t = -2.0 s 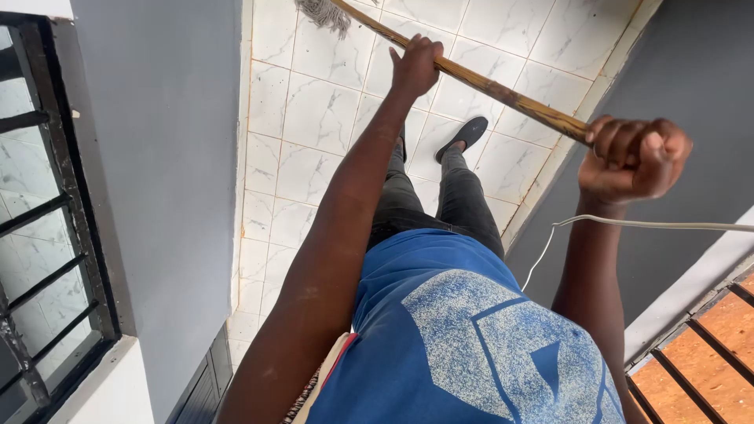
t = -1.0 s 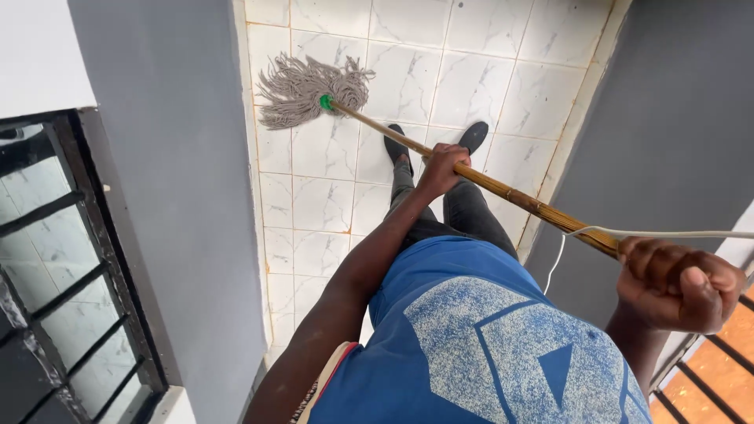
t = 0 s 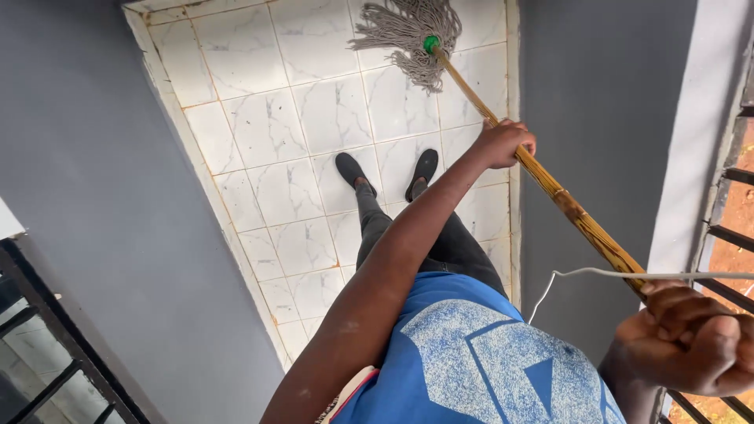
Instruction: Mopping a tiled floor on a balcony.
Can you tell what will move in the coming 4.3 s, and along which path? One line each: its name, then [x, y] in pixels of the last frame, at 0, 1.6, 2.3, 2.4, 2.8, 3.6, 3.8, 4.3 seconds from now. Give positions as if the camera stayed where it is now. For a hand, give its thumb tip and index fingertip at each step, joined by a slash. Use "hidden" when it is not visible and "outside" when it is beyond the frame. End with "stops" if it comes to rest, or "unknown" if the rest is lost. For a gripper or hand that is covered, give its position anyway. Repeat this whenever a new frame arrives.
string mop with wooden handle: [527, 160] [512, 216] [557, 202] [560, 174] [554, 128] [450, 109] [424, 109] [350, 110]
left hand: [518, 156]/[528, 151] [500, 203]/[507, 204] [544, 188]/[547, 188] [548, 167]/[550, 166] [543, 119]/[545, 120] [440, 93]/[446, 97] [416, 94]/[421, 97] [354, 93]/[358, 93]
right hand: [722, 316]/[683, 340] [741, 376]/[728, 388] outside outside/[752, 391] [752, 303]/[728, 305] [699, 190]/[678, 219] [672, 176]/[651, 198] [528, 142]/[536, 163]

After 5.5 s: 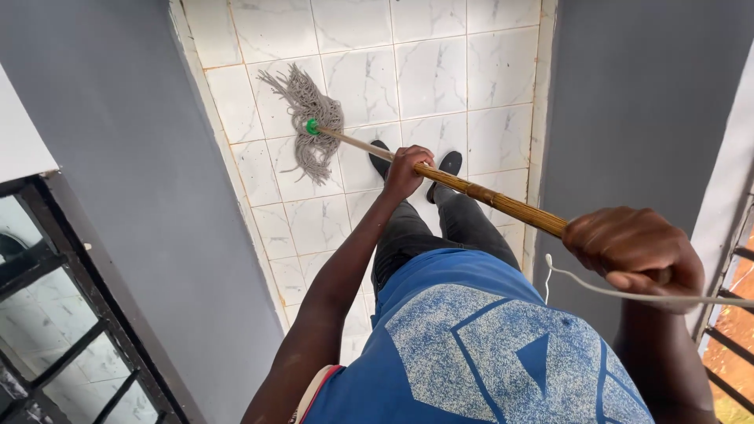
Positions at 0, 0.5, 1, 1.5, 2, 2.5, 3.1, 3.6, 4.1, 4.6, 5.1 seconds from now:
string mop with wooden handle: [431, 173] [507, 178] [595, 187] [616, 228] [576, 235] [484, 211] [358, 196] [356, 210] [407, 251] [513, 264] [529, 279]
left hand: [426, 168]/[430, 168] [489, 169]/[499, 166] [560, 172]/[563, 170] [577, 219]/[579, 216] [558, 234]/[570, 236] [471, 209]/[481, 204] [358, 174]/[361, 169] [360, 194]/[358, 191] [419, 227]/[421, 226] [510, 235]/[515, 235] [512, 248]/[513, 247]
right hand: [625, 270]/[649, 280] [693, 351]/[709, 361] outside outside unknown

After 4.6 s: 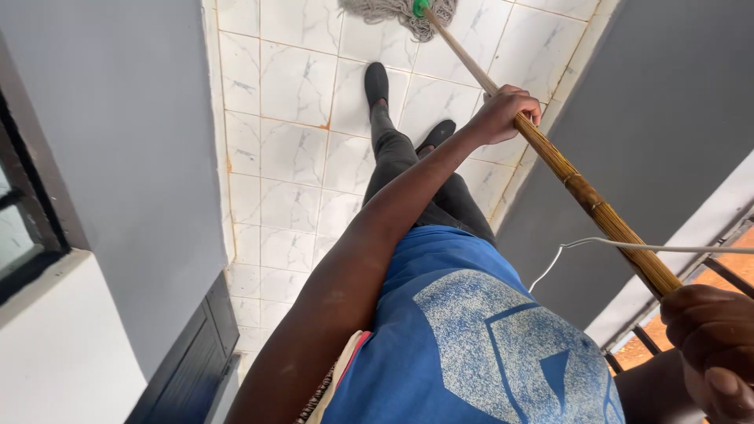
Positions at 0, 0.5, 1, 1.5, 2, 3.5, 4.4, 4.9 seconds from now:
string mop with wooden handle: [528, 130] [530, 170] [455, 182] [518, 176] [594, 185] [475, 164] [343, 86] [360, 133]
left hand: [523, 123]/[530, 122] [512, 154]/[514, 151] [435, 165]/[437, 166] [483, 157]/[488, 159] [549, 164]/[561, 163] [469, 164]/[468, 159] [350, 74]/[355, 71] [364, 118]/[368, 113]
right hand: [715, 367]/[709, 376] outside/[753, 356] [631, 275]/[616, 285] [668, 353]/[646, 357] [681, 382]/[652, 387] [680, 323]/[645, 329] [532, 78]/[539, 103] [505, 83]/[511, 93]

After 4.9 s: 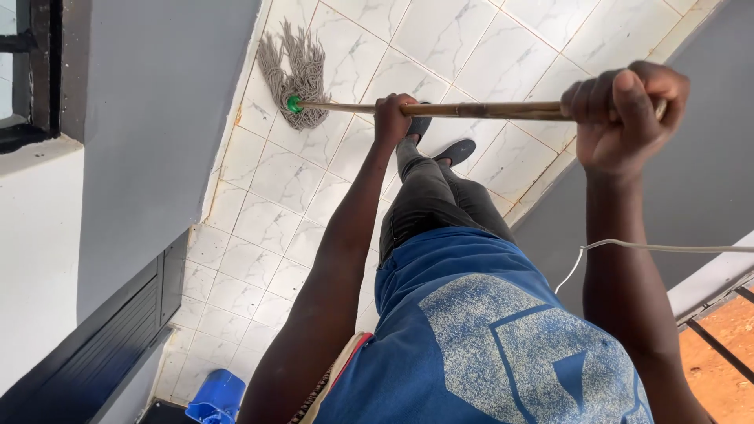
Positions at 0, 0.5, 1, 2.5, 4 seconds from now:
string mop with wooden handle: [417, 110] [439, 120] [469, 195] [438, 258] [441, 266]
left hand: [406, 106]/[413, 101] [430, 114]/[441, 111] [471, 176]/[475, 177] [443, 222]/[450, 225] [436, 243]/[444, 242]
right hand: [632, 75]/[629, 89] [649, 233]/[638, 258] [625, 355]/[616, 379] outside outside

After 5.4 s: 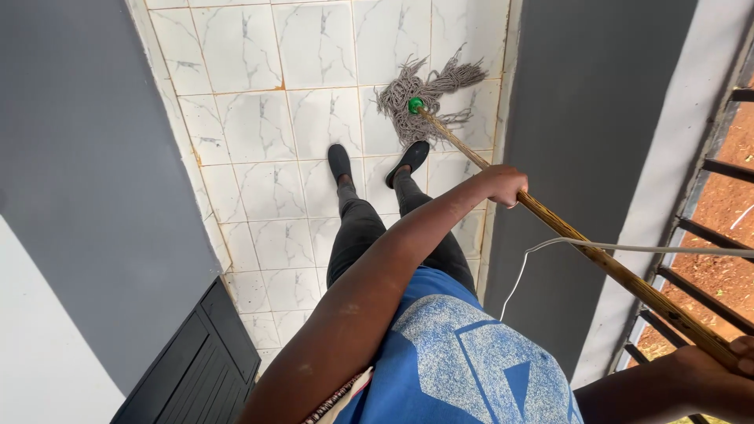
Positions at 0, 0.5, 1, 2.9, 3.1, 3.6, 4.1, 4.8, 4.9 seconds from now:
string mop with wooden handle: [528, 201] [444, 195] [457, 132] [477, 166] [441, 149] [363, 145] [427, 168] [287, 92] [272, 102]
left hand: [504, 201]/[512, 202] [436, 190]/[440, 190] [451, 116]/[452, 115] [461, 161]/[474, 160] [431, 143]/[442, 143] [375, 139]/[374, 138] [415, 160]/[413, 161] [300, 69]/[303, 76] [286, 78]/[287, 84]
right hand: outside/[745, 377] [689, 375]/[655, 383] [596, 330]/[586, 335] [736, 344]/[702, 337] [686, 302]/[659, 313] [584, 205]/[573, 237] [753, 305]/[707, 311] [442, 165]/[446, 175] [419, 149]/[431, 167]

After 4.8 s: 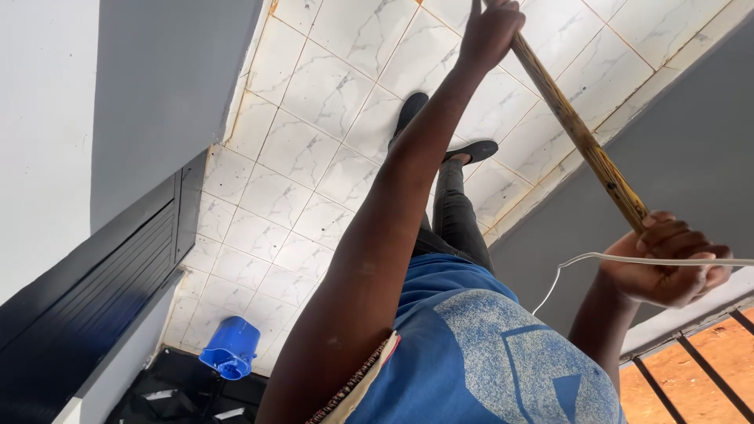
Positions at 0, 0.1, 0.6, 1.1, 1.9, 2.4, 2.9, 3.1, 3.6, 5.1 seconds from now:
string mop with wooden handle: [524, 54] [501, 52] [449, 85] [418, 142] [548, 232] [554, 254] [495, 244] [466, 241] [439, 230] [578, 298]
left hand: [513, 27]/[510, 35] [491, 24]/[488, 31] [439, 70]/[438, 69] [417, 128]/[416, 129] [540, 203]/[541, 203] [543, 244]/[547, 238] [484, 236]/[489, 230] [453, 223]/[458, 218] [414, 192]/[417, 195] [545, 252]/[549, 256]
right hand: [709, 257]/[685, 259] [709, 234]/[683, 247] [715, 191]/[698, 209] [634, 279]/[635, 290] outside outside [620, 415]/[596, 413] [596, 407]/[575, 407] [551, 384]/[541, 388] outside

